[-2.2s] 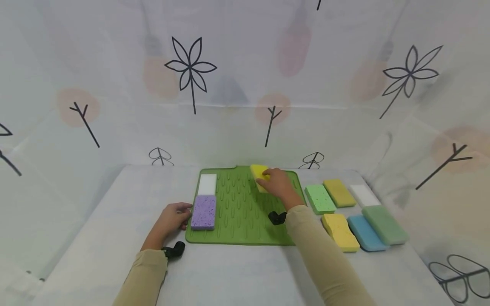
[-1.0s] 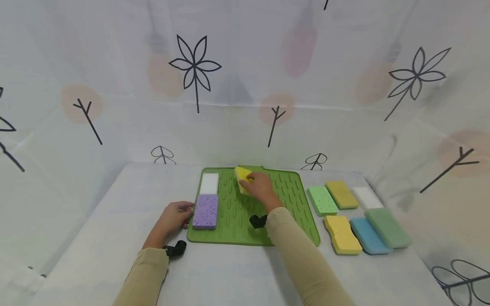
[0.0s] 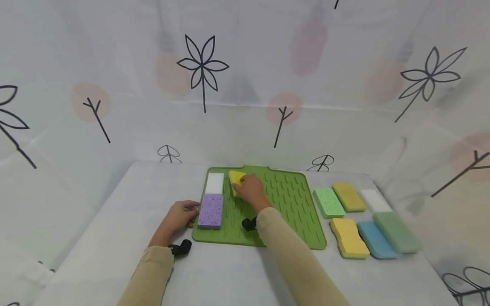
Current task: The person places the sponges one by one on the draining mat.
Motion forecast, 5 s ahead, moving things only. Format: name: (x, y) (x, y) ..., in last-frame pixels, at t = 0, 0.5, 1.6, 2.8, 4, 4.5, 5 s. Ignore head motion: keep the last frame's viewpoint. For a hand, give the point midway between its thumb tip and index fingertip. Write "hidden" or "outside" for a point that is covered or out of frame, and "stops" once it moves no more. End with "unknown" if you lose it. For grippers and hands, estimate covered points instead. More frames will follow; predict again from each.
right hand: (243, 183) (242, 183) (241, 185) (258, 184) (294, 188) (309, 191) (321, 195)

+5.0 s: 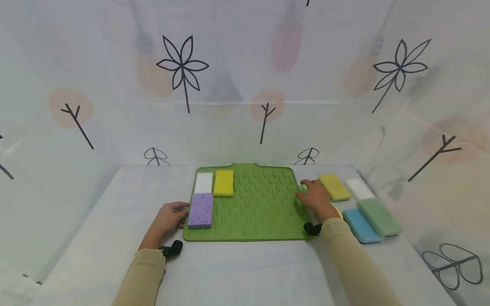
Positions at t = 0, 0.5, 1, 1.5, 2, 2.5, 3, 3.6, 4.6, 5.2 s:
light green porous sponge: (315, 193) (314, 194) (313, 193) (311, 191) (305, 189) (295, 190) (287, 193) (275, 198) (252, 204) (238, 207)
right hand: (307, 188) (314, 190) (316, 191) (313, 188) (309, 187) (299, 188) (292, 192) (280, 198) (255, 204) (242, 206)

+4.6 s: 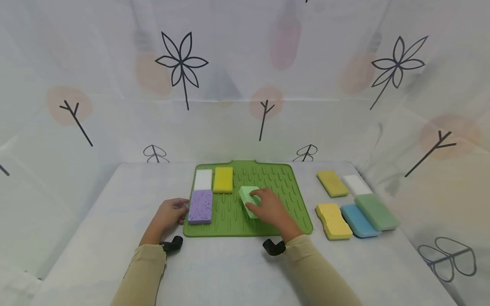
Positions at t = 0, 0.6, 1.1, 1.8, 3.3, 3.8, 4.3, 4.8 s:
light green porous sponge: (251, 201) (238, 204) (230, 205) (225, 208) stops
right hand: (255, 200) (242, 203) (233, 203) (230, 205) (257, 203) (276, 204) (297, 204) (315, 208)

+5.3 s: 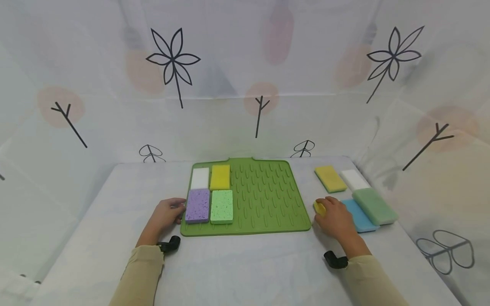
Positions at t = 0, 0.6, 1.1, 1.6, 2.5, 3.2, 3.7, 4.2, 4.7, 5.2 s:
pale yellow contoured sponge: (331, 216) (329, 215) (320, 209) (305, 200) (281, 190) (264, 184) (255, 183) (246, 180) (241, 178) (238, 176)
right hand: (326, 209) (329, 210) (321, 204) (308, 196) (285, 186) (269, 179) (258, 178) (248, 175) (243, 174) (239, 171)

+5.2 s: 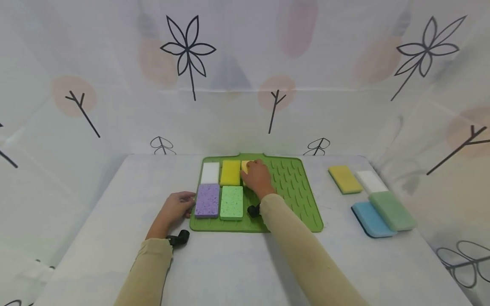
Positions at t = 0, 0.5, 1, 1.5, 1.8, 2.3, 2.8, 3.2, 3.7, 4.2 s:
right hand: (251, 168) (251, 169) (255, 169) (267, 171) (275, 172) (290, 176) (307, 180) (323, 182) (340, 184) (361, 189)

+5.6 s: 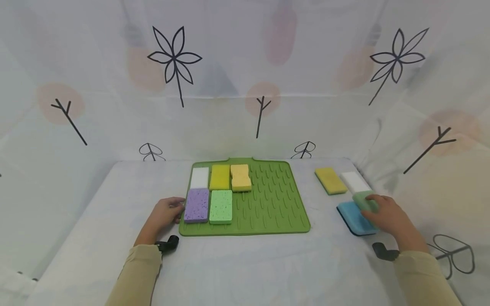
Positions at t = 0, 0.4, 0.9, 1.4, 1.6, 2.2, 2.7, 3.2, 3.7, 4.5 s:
large sage green sponge: (373, 208) (373, 208) (366, 205) (351, 202) (343, 202) (323, 200) (306, 200) (293, 200) (277, 201) hidden
right hand: (375, 207) (378, 208) (371, 204) (353, 201) (346, 201) (326, 197) (312, 197) (298, 197) (283, 199) unknown

